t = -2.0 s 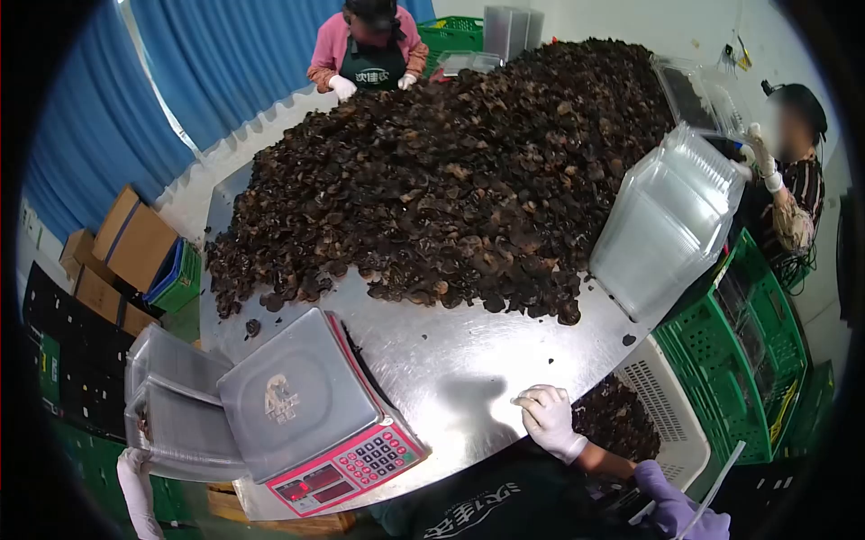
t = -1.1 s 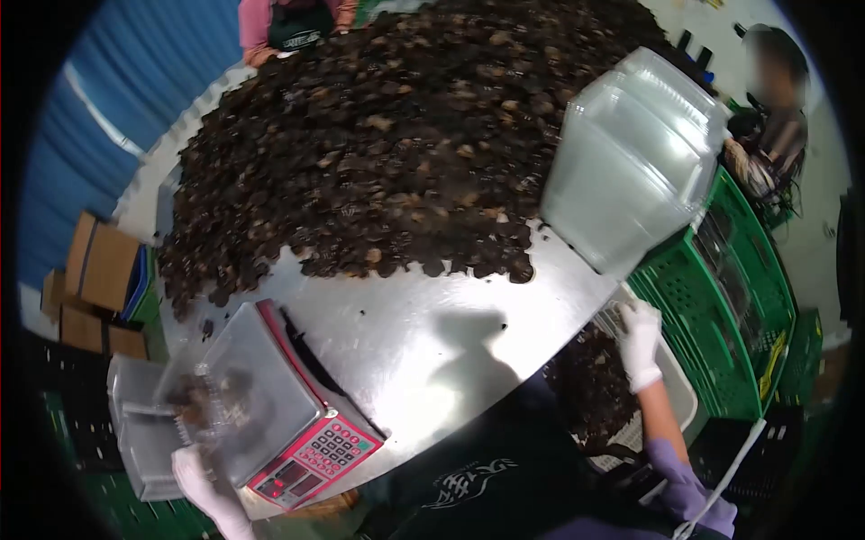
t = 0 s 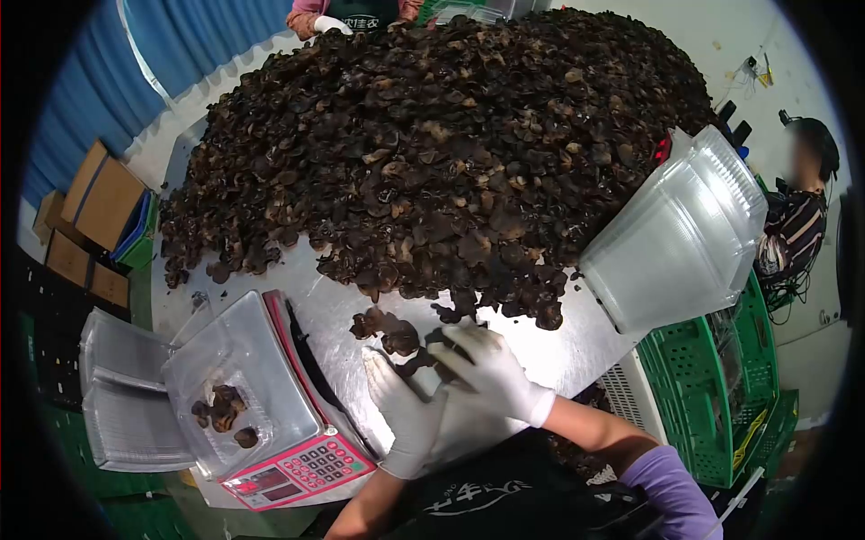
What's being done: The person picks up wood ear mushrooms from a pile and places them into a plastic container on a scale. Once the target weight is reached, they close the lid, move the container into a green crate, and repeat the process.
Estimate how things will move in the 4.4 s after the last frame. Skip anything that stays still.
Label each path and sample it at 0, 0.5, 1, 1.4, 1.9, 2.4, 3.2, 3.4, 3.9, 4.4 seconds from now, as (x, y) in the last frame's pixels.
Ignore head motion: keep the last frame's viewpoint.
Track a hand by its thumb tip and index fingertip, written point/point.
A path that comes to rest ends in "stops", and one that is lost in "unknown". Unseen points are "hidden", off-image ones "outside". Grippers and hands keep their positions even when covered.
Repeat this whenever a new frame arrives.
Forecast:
handful of wood ear mushrooms: hidden (432, 376) (432, 376) (432, 376) (432, 376) (432, 376) (426, 360) (423, 378) (438, 379) (440, 370)
left hand: (444, 385)/(375, 356) (445, 416)/(386, 378) (447, 411)/(398, 370) (438, 424)/(395, 384) (440, 410)/(428, 391) (403, 349)/(399, 340) (457, 380)/(455, 369) (520, 414)/(520, 396) (451, 383)/(443, 363) (436, 379)/(425, 372)
right hand: (450, 382)/(435, 342) (490, 315)/(491, 273) (507, 373)/(504, 355) (479, 327)/(478, 321) (492, 368)/(490, 350) (573, 420)/(569, 403) (523, 390)/(518, 380) (591, 401)/(589, 396) (465, 387)/(457, 361) (452, 346)/(453, 341)

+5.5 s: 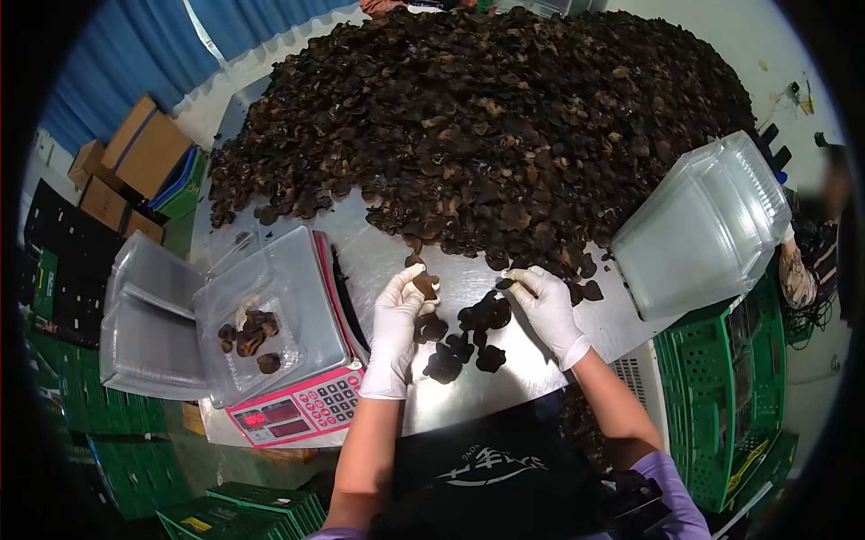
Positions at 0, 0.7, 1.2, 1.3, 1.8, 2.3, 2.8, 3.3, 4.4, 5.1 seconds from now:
left hand: (421, 288)/(421, 266) (414, 265)/(405, 260) (476, 296)/(473, 284) (498, 278)/(492, 267) (455, 304)/(450, 301) (506, 311)/(496, 311) (525, 297)/(520, 295) (554, 400)/(556, 395) (504, 277)/(497, 267) (530, 295)/(524, 268)
right hand: (510, 290)/(504, 281) (571, 309)/(568, 298) (545, 272)/(548, 267) (550, 283)/(554, 279) (539, 297)/(540, 285) (532, 337)/(534, 321) (564, 336)/(566, 326) (559, 305)/(562, 309) (592, 323)/(597, 308) (591, 261)/(589, 253)

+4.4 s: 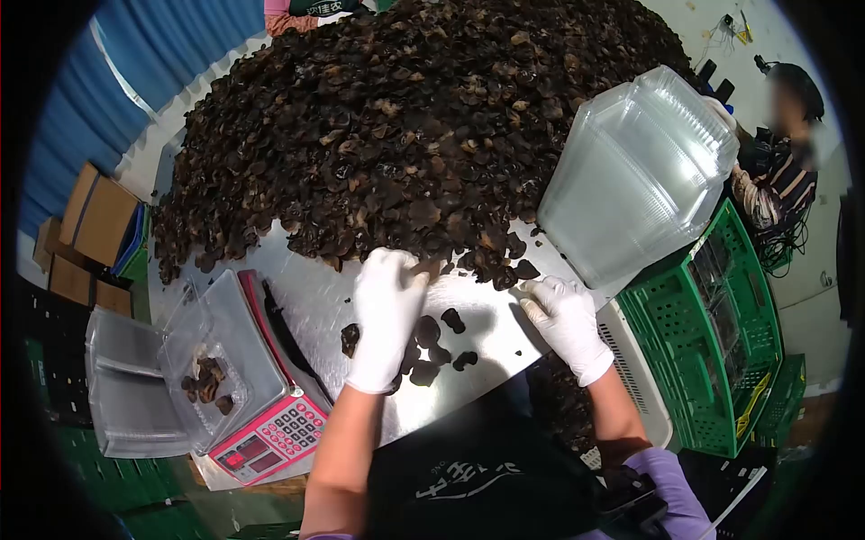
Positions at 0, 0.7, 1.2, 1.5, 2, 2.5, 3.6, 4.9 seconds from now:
left hand: (418, 278)/(408, 270) (460, 288)/(448, 262) (460, 287)/(456, 267) (475, 298)/(468, 267) (555, 363)/(538, 318) (552, 326)/(550, 305) (519, 370)/(524, 359) (421, 261)/(399, 254)
right hand: (524, 306)/(527, 290) (513, 241)/(510, 233) (510, 283)/(509, 264) (523, 293)/(519, 284) (555, 269)/(553, 259) (586, 291)/(583, 282) (557, 322)/(549, 318) (537, 298)/(545, 274)

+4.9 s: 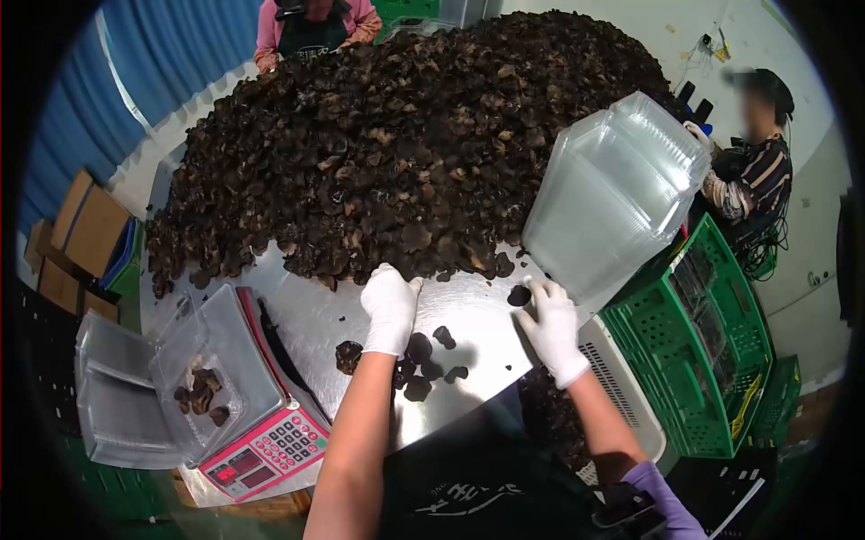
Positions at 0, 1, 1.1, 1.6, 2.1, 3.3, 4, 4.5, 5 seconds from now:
left hand: (412, 281)/(391, 275) (405, 297)/(400, 289) (401, 301)/(396, 297) (385, 307)/(381, 298) (371, 313)/(370, 313) (377, 314)/(375, 312) (394, 287)/(394, 289) (430, 270)/(418, 258) (421, 321)/(417, 314)
right hand: (524, 313)/(530, 290) (478, 204)/(481, 175) (469, 235)/(465, 214) (438, 269)/(437, 268) (418, 291)/(401, 277) (491, 323)/(491, 323) (492, 297)/(494, 278) (592, 373)/(595, 360) (468, 288)/(470, 278)

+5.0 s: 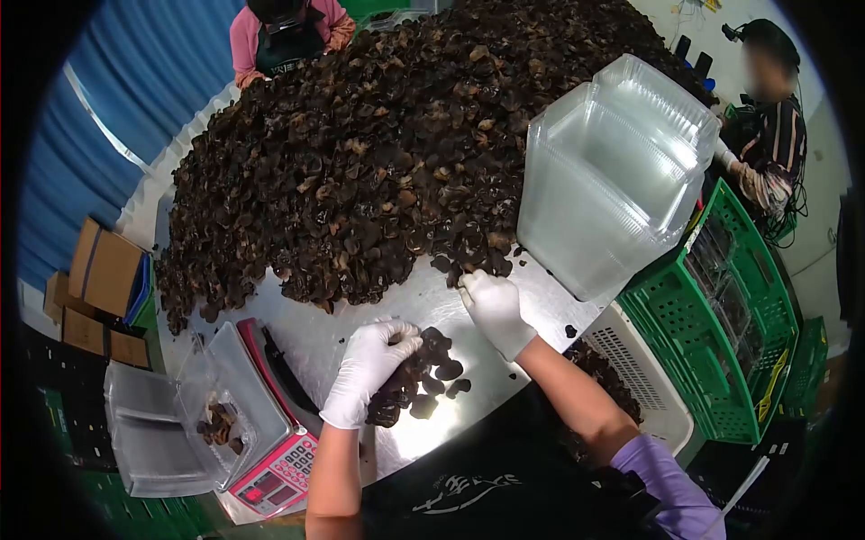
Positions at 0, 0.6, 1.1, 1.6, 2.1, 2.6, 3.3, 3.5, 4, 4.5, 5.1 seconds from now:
handful of wood ear mushrooms: (412, 375) (412, 375) (412, 375) (412, 375) (413, 370) (416, 370) (439, 345) (404, 348) (245, 414) (240, 420) (232, 427)
small wood ear mushroom: hidden hidden hidden hidden hidden hidden hidden hidden (354, 369) (354, 369) (411, 338)
left hand: (414, 340)/(409, 333) (421, 316)/(419, 313) (432, 308)/(438, 296) (422, 342)/(435, 322) (393, 436)/(336, 360) (405, 427)/(355, 348) (408, 374)/(400, 346) (362, 390)/(347, 359) (224, 447)/(196, 420) (227, 465)/(179, 433) (424, 404)/(418, 381)
right hand: (463, 297)/(464, 286) (483, 268)/(481, 248) (485, 311)/(479, 300) (568, 352)/(566, 344) (485, 366)/(474, 304) (456, 402)/(433, 320) (424, 382)/(408, 346) (379, 391)/(355, 356) (231, 439)/(205, 412) (224, 431)/(201, 416) (414, 341)/(408, 328)

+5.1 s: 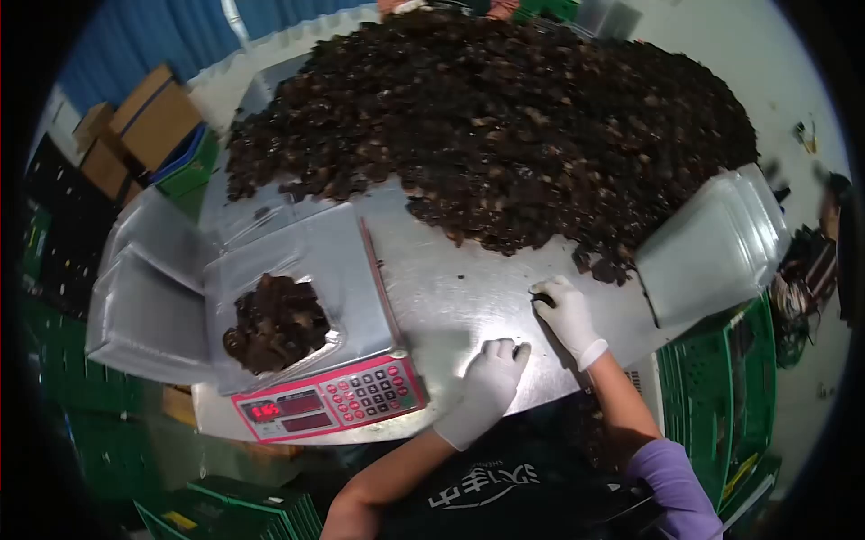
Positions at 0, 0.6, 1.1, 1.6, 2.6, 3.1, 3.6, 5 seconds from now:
wood ear mushroom: hidden hidden hidden hidden (546, 318) (546, 318) (542, 317) (374, 289)
left hand: (517, 368)/(523, 344) (241, 334)/(224, 303) (500, 391)/(481, 328) (620, 405)/(627, 366) (513, 365)/(485, 317) (514, 337)/(500, 303) (525, 281)/(510, 259) (245, 352)/(191, 304)
right hand: (537, 305)/(536, 291) (285, 321)/(268, 290) (580, 266)/(611, 230) (598, 259)/(611, 230) (590, 304)/(592, 284) (567, 299)/(564, 288) (530, 324)/(539, 302) (361, 304)/(348, 268)

